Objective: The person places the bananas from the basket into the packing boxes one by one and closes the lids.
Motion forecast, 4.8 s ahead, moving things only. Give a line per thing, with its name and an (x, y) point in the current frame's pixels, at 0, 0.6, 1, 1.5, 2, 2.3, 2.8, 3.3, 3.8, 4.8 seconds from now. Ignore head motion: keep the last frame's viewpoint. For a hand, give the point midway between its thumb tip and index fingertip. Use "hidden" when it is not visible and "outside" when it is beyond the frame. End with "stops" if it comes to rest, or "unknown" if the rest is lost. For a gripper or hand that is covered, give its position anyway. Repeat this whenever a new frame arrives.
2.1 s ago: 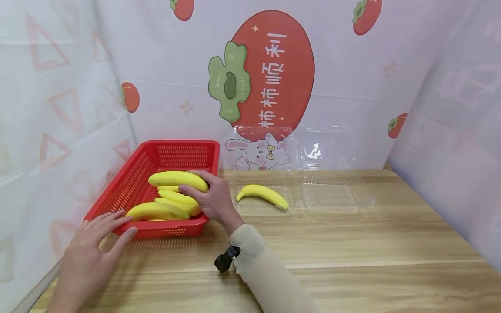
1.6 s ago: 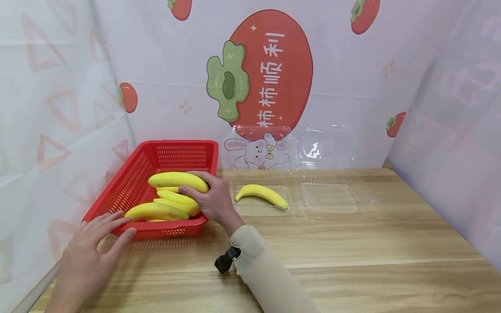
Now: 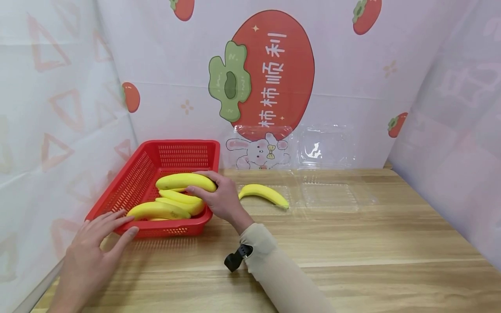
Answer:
yellow banana: (186, 180) (193, 179) (199, 180) (212, 174) (232, 172) (246, 169) (267, 164) (268, 169) (267, 179) (262, 193)
right hand: (188, 181) (195, 181) (201, 181) (215, 177) (235, 175) (249, 172) (270, 167) (271, 171) (268, 181) (265, 195)

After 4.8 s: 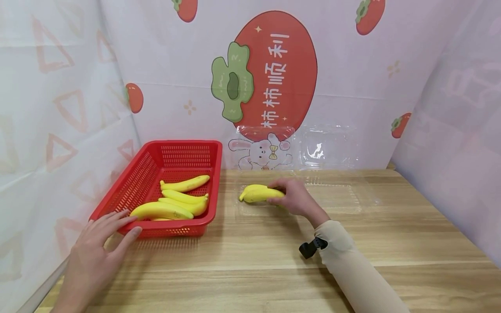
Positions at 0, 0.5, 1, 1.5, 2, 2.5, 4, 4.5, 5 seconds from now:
right hand: (267, 196) (267, 196) (267, 196) (266, 195) (268, 186) (267, 181) (256, 173) (246, 172) (233, 170)

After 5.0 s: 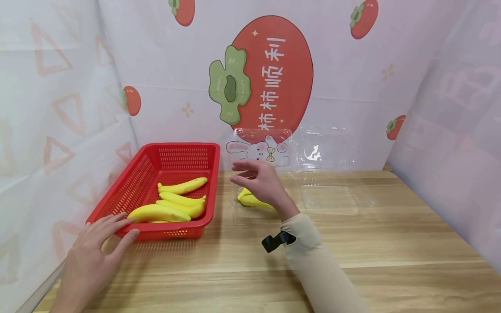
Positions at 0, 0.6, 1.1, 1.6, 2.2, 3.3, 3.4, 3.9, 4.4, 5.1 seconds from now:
right hand: (230, 172) (220, 173) (213, 172) (198, 175) (177, 183) (174, 197) (175, 198) (174, 208) (183, 216) (182, 217)

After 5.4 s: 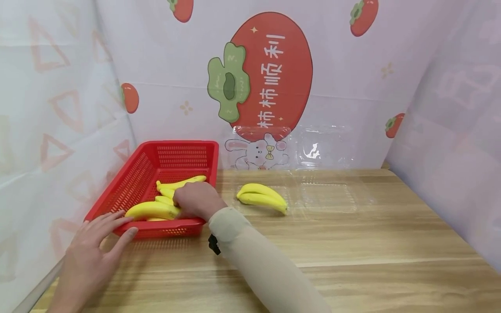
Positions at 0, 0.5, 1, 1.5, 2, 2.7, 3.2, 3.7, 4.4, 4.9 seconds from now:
yellow banana with green tips: (157, 210) (157, 211) (149, 188) (154, 156) (162, 157) (168, 158) (168, 160) (168, 164) (175, 163) (186, 162)
right hand: (176, 218) (178, 215) (167, 194) (176, 172) (184, 172) (190, 175) (190, 176) (190, 178) (196, 177) (206, 175)

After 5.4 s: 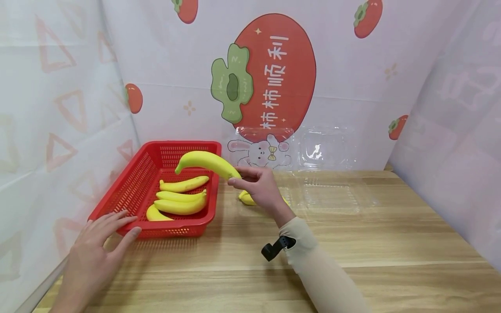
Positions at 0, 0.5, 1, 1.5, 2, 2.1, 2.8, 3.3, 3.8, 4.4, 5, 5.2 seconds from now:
yellow banana with green tips: (209, 160) (233, 159) (254, 159) (267, 153) (265, 161) (264, 166) (265, 186) stops
right hand: (229, 174) (249, 173) (271, 172) (285, 168) (282, 175) (281, 177) (278, 191) (276, 192) (276, 191) (279, 180) (280, 173) (280, 174)

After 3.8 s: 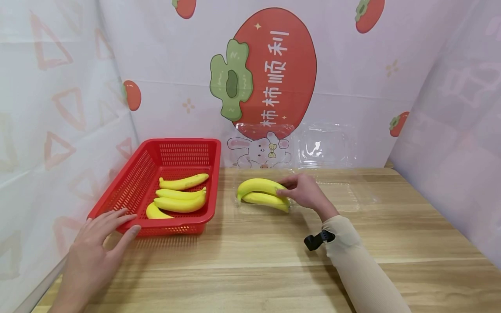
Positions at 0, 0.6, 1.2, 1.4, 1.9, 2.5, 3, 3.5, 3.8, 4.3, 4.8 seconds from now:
right hand: (276, 189) (279, 178) (280, 171) (280, 172) (280, 173) (276, 172) (265, 169) (255, 166) (246, 167) (227, 169) (211, 172)

